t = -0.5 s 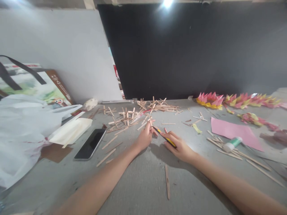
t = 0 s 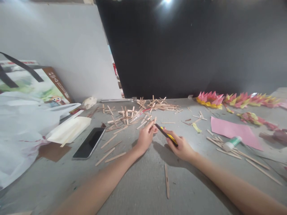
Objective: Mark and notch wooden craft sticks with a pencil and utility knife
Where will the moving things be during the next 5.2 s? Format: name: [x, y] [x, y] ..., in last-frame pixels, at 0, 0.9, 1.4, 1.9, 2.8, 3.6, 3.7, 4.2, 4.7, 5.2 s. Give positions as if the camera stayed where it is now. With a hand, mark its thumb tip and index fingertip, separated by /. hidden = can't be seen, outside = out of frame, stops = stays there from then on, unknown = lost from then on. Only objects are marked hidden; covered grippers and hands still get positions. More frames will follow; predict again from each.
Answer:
yellow and black utility knife: [167, 135] [168, 134] [163, 131] [162, 132] [162, 126] [163, 133] [163, 131] [163, 132] [162, 132] [166, 132]
right hand: [168, 141]/[163, 132] [169, 135]/[163, 132] [164, 134]/[158, 130] [163, 133]/[157, 130] [164, 128]/[158, 128] [164, 134]/[159, 130] [164, 133]/[159, 130] [164, 134]/[159, 131] [164, 133]/[158, 130] [168, 132]/[162, 130]

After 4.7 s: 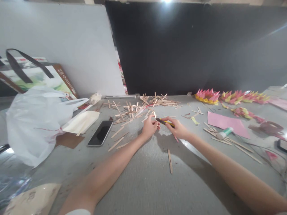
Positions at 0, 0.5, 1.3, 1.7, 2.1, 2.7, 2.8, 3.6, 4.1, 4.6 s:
yellow and black utility knife: [165, 122] [168, 122] [168, 123] [168, 123] [169, 124] [170, 124] [170, 124] [174, 115] [171, 117] [171, 118]
left hand: [159, 122]/[157, 117] [161, 123]/[159, 118] [160, 121]/[157, 115] [162, 120]/[159, 114] [160, 121]/[159, 113] [155, 123]/[160, 115] [155, 123]/[160, 115] [158, 116]/[154, 115] [160, 118]/[156, 117] [160, 118]/[155, 117]
right hand: [166, 123]/[161, 121] [170, 122]/[164, 122] [169, 124]/[163, 121] [171, 124]/[165, 120] [173, 122]/[166, 120] [173, 122]/[166, 120] [173, 122]/[166, 121] [175, 117]/[172, 112] [173, 120]/[169, 118] [172, 121]/[168, 117]

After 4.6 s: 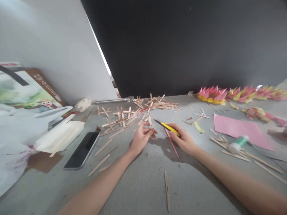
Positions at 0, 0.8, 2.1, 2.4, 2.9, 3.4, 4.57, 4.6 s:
wooden craft stick: [150, 123] [162, 137] stops
left hand: [155, 128]/[150, 127] [167, 141]/[161, 142] [168, 142]/[162, 143] [168, 141]/[164, 142] stops
right hand: [170, 132]/[165, 127] [165, 136]/[165, 136] [165, 138]/[167, 141] [166, 138]/[168, 141] [168, 137]/[171, 141] [167, 137]/[166, 137] [166, 136]/[168, 139] [166, 136]/[168, 139]

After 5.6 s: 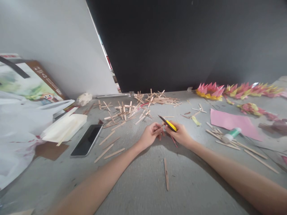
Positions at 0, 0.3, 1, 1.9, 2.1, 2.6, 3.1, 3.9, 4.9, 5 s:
wooden craft stick: [162, 129] [162, 129] [163, 128] [162, 128] [163, 128] [164, 128] [164, 128] [164, 129] [153, 119] [153, 119]
left hand: [165, 128]/[161, 131] [165, 129]/[162, 131] [167, 131]/[163, 134] [165, 128]/[161, 132] [166, 128]/[161, 132] [166, 130]/[163, 133] [167, 130]/[163, 134] [167, 131]/[166, 134] [157, 124]/[154, 130] [157, 124]/[154, 130]

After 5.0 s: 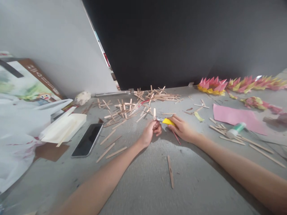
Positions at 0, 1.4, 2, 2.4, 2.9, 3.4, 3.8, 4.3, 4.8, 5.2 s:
yellow and black utility knife: [167, 121] [166, 123] [169, 117] [166, 122] [170, 116] [170, 118] [167, 121] [167, 120] [167, 121] [171, 115]
wooden craft stick: [155, 116] [158, 119] [162, 121] [158, 119] [161, 121] [157, 119] [157, 118] [156, 118] [157, 119] [160, 120]
left hand: [159, 121]/[156, 127] [160, 125]/[156, 132] [163, 127]/[159, 135] [159, 124]/[154, 131] [160, 125]/[155, 132] [158, 124]/[153, 131] [158, 124]/[153, 130] [157, 123]/[152, 130] [157, 123]/[151, 129] [159, 125]/[153, 131]
right hand: [169, 125]/[166, 122] [172, 124]/[163, 120] [174, 119]/[168, 114] [171, 124]/[164, 119] [173, 119]/[167, 114] [173, 121]/[167, 115] [171, 124]/[164, 118] [171, 123]/[164, 117] [171, 123]/[164, 116] [174, 118]/[169, 112]

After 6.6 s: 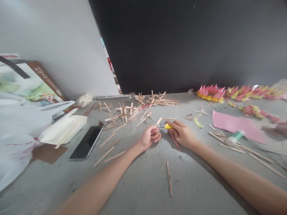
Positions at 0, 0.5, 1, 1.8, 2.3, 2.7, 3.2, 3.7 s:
yellow and black utility knife: [167, 126] [172, 119] [172, 119] [173, 120] [175, 119] [175, 119] [174, 119] [180, 112]
wooden craft stick: [157, 124] [159, 124] [158, 121] [161, 123] [164, 132] [162, 130] [158, 128] [158, 138]
left hand: [158, 128]/[151, 134] [159, 128]/[152, 134] [159, 124]/[158, 131] [162, 126]/[164, 131] [162, 132]/[167, 131] [163, 133]/[167, 132] [161, 130]/[162, 128] [164, 143]/[164, 132]
right hand: [171, 129]/[165, 124] [175, 123]/[171, 117] [174, 123]/[171, 118] [175, 123]/[172, 119] [176, 122]/[174, 119] [176, 122]/[174, 120] [176, 122]/[174, 120] [182, 117]/[177, 111]

